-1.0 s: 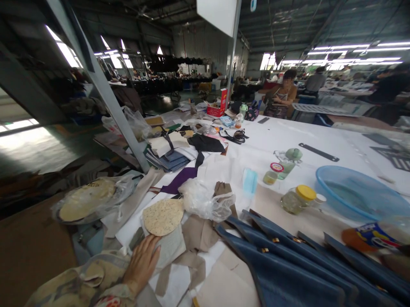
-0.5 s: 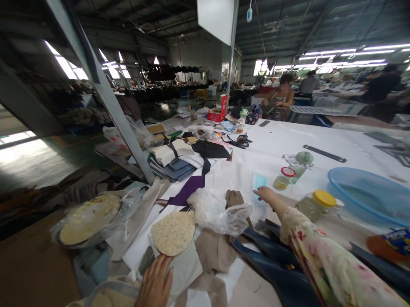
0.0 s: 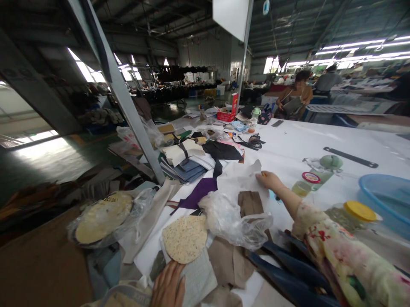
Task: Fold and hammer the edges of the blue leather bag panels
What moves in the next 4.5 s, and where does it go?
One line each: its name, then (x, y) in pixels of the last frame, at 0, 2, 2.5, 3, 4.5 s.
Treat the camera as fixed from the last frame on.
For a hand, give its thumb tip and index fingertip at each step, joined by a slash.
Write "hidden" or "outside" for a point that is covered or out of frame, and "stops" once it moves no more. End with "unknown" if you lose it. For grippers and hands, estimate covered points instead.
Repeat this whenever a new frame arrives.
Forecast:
oval beige cardboard template: (185, 238) (185, 238) (185, 238) (185, 238) (185, 190)
white paper sheet: (241, 177) (256, 180) stops
crumpled clear plastic bag: (233, 220) (235, 228) (230, 231) stops
right hand: (255, 171)/(257, 172) (241, 196)/(243, 195) (244, 186)/(247, 187) (237, 191)/(240, 193) (187, 202)/(179, 192)

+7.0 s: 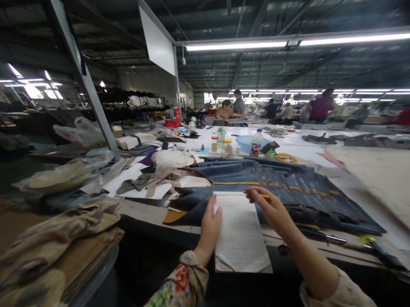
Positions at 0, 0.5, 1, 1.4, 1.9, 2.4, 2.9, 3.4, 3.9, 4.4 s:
yellow pencil: (259, 195) (247, 203) (244, 209) (242, 208) (243, 207) (242, 207) (244, 207) (247, 207) stops
left hand: (220, 208)/(216, 196) (219, 218)/(222, 211) (225, 216)/(228, 211) stops
right hand: (252, 192)/(247, 193) (241, 199)/(239, 204) (238, 205)/(236, 209) (236, 205)/(234, 208) (238, 204)/(235, 207) (237, 204)/(235, 208) (239, 203)/(237, 208) stops

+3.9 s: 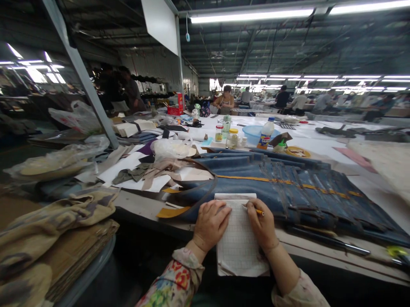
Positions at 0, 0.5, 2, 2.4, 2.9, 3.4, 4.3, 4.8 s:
white lined notebook: (240, 235) (239, 235) (239, 236) (239, 235) (239, 235) (238, 236) (234, 225) (132, 163)
left hand: (228, 215)/(231, 210) (228, 215)/(230, 210) (228, 215)/(230, 210) (228, 215)/(231, 210) (228, 215)/(230, 209) (216, 214)/(217, 207) (214, 239)/(216, 242) (122, 162)/(120, 160)
right hand: (249, 204)/(247, 209) (248, 204)/(245, 208) (247, 204)/(244, 209) (247, 204)/(244, 208) (245, 205)/(243, 208) (256, 202)/(251, 204) (253, 207)/(252, 196) (246, 206)/(245, 196)

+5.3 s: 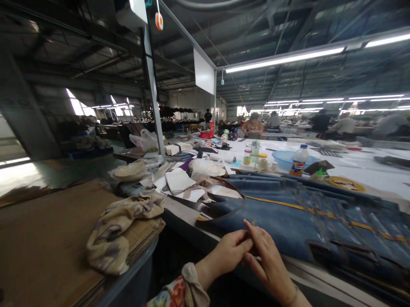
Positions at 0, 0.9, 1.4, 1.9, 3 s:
left hand: (256, 243)/(260, 241) (188, 197)/(184, 196) (204, 200)/(204, 197) unknown
right hand: (247, 253)/(248, 226) (270, 245)/(266, 230) (270, 244)/(265, 231) (271, 241)/(265, 232) unknown

